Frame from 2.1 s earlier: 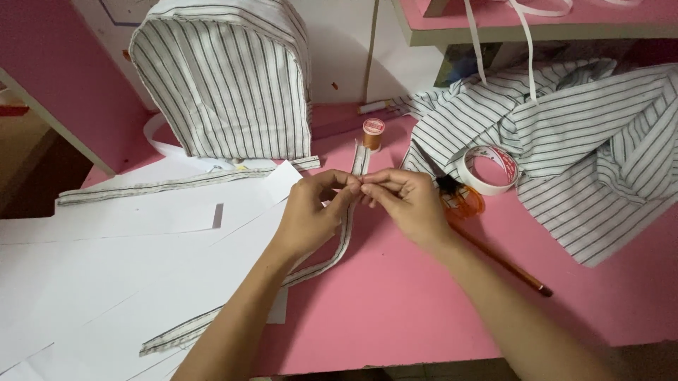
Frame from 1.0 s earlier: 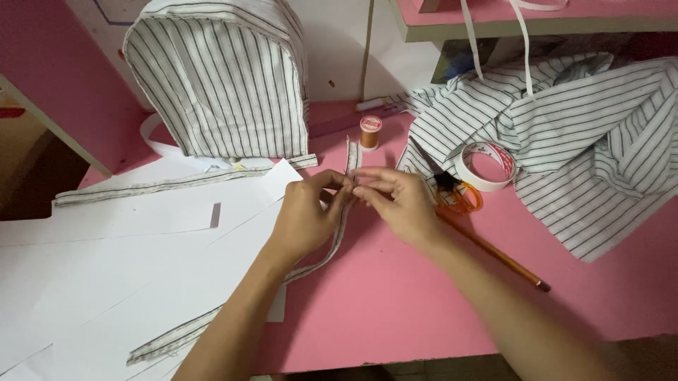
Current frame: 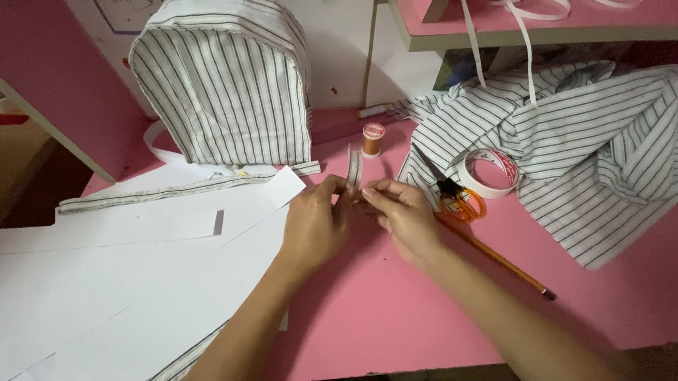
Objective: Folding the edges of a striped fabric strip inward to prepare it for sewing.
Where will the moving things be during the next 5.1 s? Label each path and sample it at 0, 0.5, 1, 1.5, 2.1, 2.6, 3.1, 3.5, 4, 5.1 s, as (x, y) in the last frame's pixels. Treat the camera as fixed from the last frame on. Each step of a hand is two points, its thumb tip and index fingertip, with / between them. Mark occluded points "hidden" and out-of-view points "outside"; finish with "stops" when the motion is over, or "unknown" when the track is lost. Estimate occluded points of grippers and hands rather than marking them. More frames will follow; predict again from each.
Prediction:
long striped fabric strip: (353, 173) (327, 258) (330, 254) (336, 264) (335, 268) (337, 269) (336, 268) (335, 266) (334, 263) (336, 269)
left hand: (348, 193)/(350, 194) (354, 200)/(358, 179) (366, 208)/(353, 182) (350, 193)/(356, 193) (358, 192)/(358, 186) (350, 191)/(349, 188) (350, 188)/(351, 184) (348, 189)/(349, 186) (348, 188)/(349, 185) (344, 188)/(343, 185)
right hand: (361, 190)/(361, 192) (384, 175)/(385, 171) (390, 168)/(388, 160) (381, 181)/(380, 172) (359, 201)/(354, 193) (363, 201)/(354, 191) (364, 200)/(357, 191) (361, 199)/(355, 190) stops

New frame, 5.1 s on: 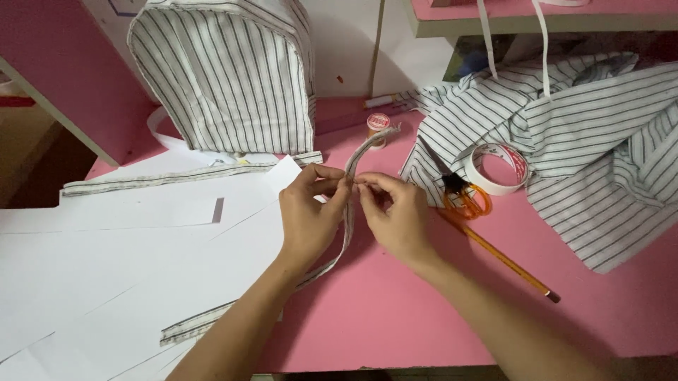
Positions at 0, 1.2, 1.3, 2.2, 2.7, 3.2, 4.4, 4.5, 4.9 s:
left hand: (344, 181)/(343, 177) (359, 187)/(361, 184) (343, 179)/(346, 169) (350, 185)/(344, 165) (345, 182)/(341, 168) (357, 195)/(358, 188) (359, 185)/(356, 187) stops
right hand: (363, 189)/(352, 183) (373, 180)/(362, 186) (371, 177)/(362, 183) (366, 185)/(361, 181) (362, 191)/(361, 190) (364, 181)/(359, 182) (385, 162)/(383, 161) (394, 157)/(392, 150) (377, 175)/(378, 152)

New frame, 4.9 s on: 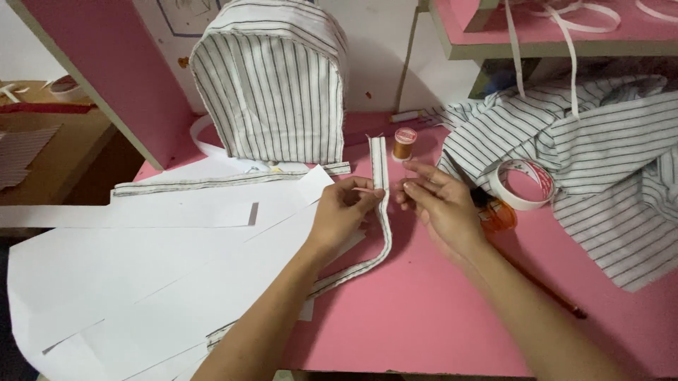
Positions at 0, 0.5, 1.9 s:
left hand: (385, 195)/(381, 195) (373, 192)/(369, 188) (399, 201)/(397, 191)
right hand: (405, 187)/(405, 166) (404, 185)/(402, 186) (402, 193)/(403, 187)

